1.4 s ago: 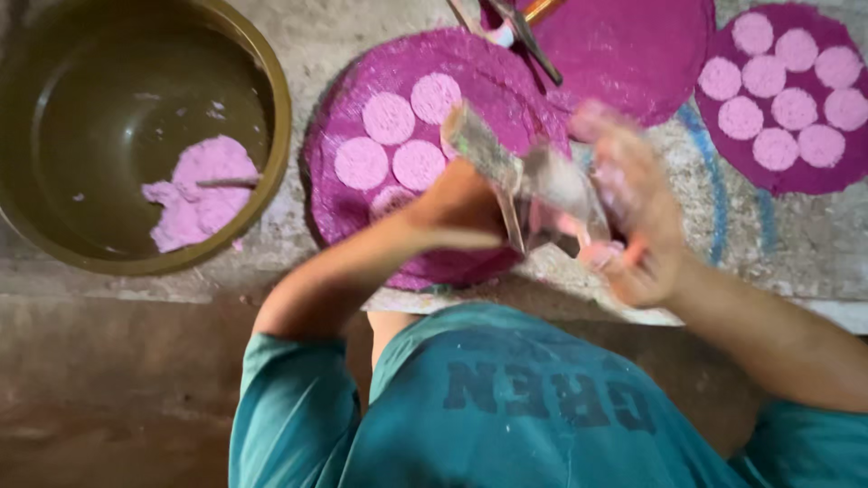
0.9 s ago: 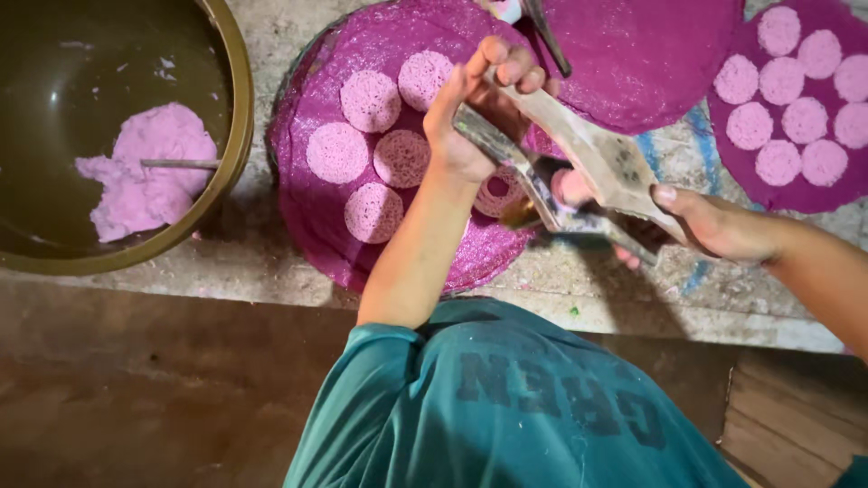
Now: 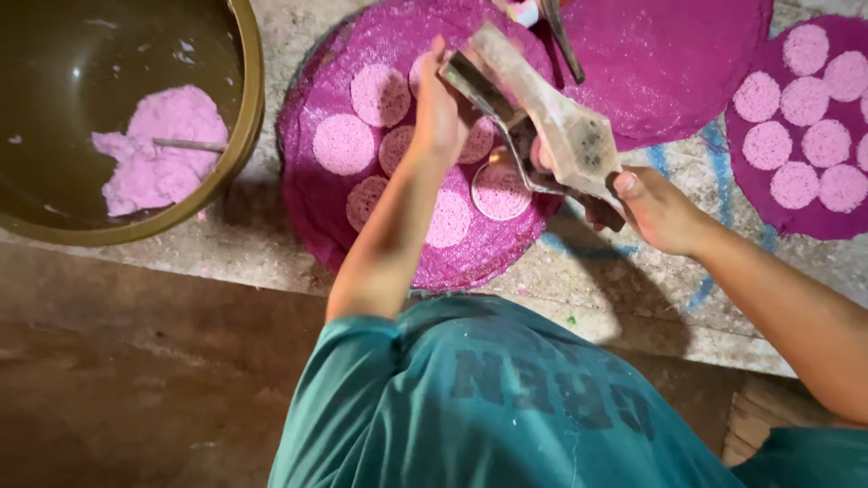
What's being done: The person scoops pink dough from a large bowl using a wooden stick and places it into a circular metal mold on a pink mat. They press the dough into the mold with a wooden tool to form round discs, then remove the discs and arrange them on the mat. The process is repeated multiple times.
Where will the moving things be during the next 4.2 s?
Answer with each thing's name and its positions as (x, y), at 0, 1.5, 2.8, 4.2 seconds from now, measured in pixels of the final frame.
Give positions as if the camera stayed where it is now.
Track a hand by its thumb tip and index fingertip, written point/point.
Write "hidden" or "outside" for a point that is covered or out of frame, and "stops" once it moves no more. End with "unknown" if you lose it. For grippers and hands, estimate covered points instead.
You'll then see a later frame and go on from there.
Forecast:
wooden dough press with yellow-gold nozzle: (559, 152) (647, 62) (617, 57) (617, 57)
thin circular ring mold: (502, 190) (496, 198) hidden (282, 230)
round pink mat with dough discs: (415, 149) (415, 149) (434, 151) (745, 247)
left hand: (435, 52)/(487, 55) (492, 235)/(477, 148) (326, 177)/(313, 170) (480, 159)/(477, 143)
right hand: (628, 182)/(588, 210) (617, 115)/(669, 101) (532, 128)/(524, 115) (643, 114)/(644, 95)

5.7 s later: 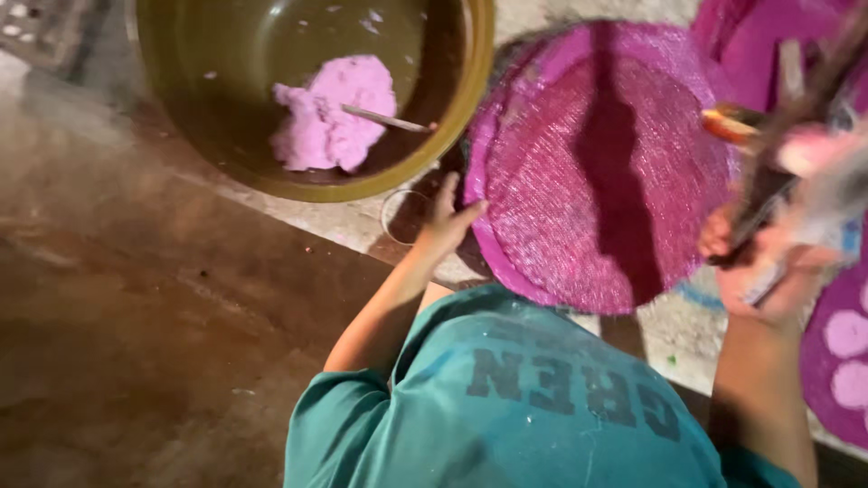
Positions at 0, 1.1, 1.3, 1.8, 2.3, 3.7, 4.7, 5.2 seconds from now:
wooden dough press with orange nozzle: (800, 165) (661, 221) (660, 228) (656, 230) (642, 221) (690, 182) (791, 236) (843, 287)
left hand: (484, 202)/(452, 168) (570, 121)/(591, 134) (562, 125)/(588, 138) (549, 129)/(577, 142) (535, 115)/(564, 129) (592, 68)/(633, 97) (548, 202)/(562, 190) (548, 210)/(574, 198)
right hand: (823, 248)/(735, 213) (707, 249)/(672, 259) (705, 251)/(679, 284) (707, 257)/(677, 283) (690, 248)/(668, 284) (749, 219)/(722, 246) (819, 308)/(744, 251) (849, 354)/(766, 296)

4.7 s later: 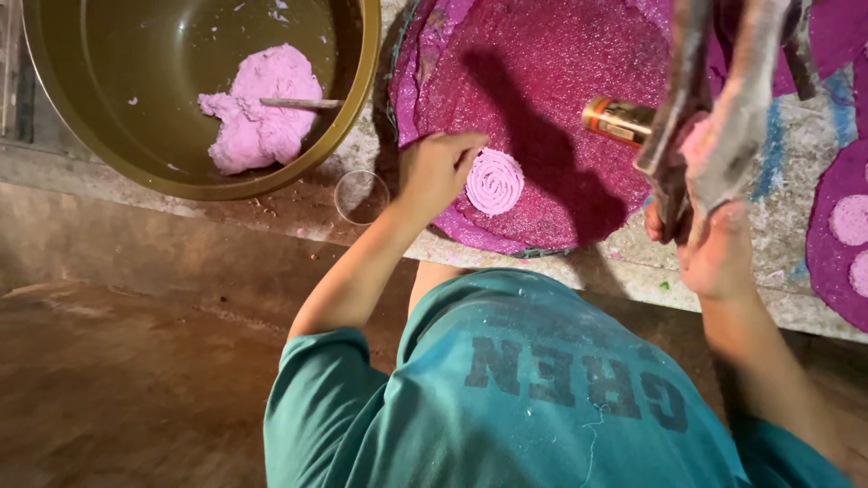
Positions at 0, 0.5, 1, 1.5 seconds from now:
wooden dough press with orange nozzle: (694, 140) (767, 185) (634, 164) (729, 121)
left hand: (473, 154)/(485, 139) (473, 163)/(496, 145) (576, 216)/(599, 131) (479, 142)/(431, 120)
right hand: (743, 214)/(674, 166) (797, 257)/(716, 209) (787, 220)/(696, 199) (799, 184)/(710, 167)

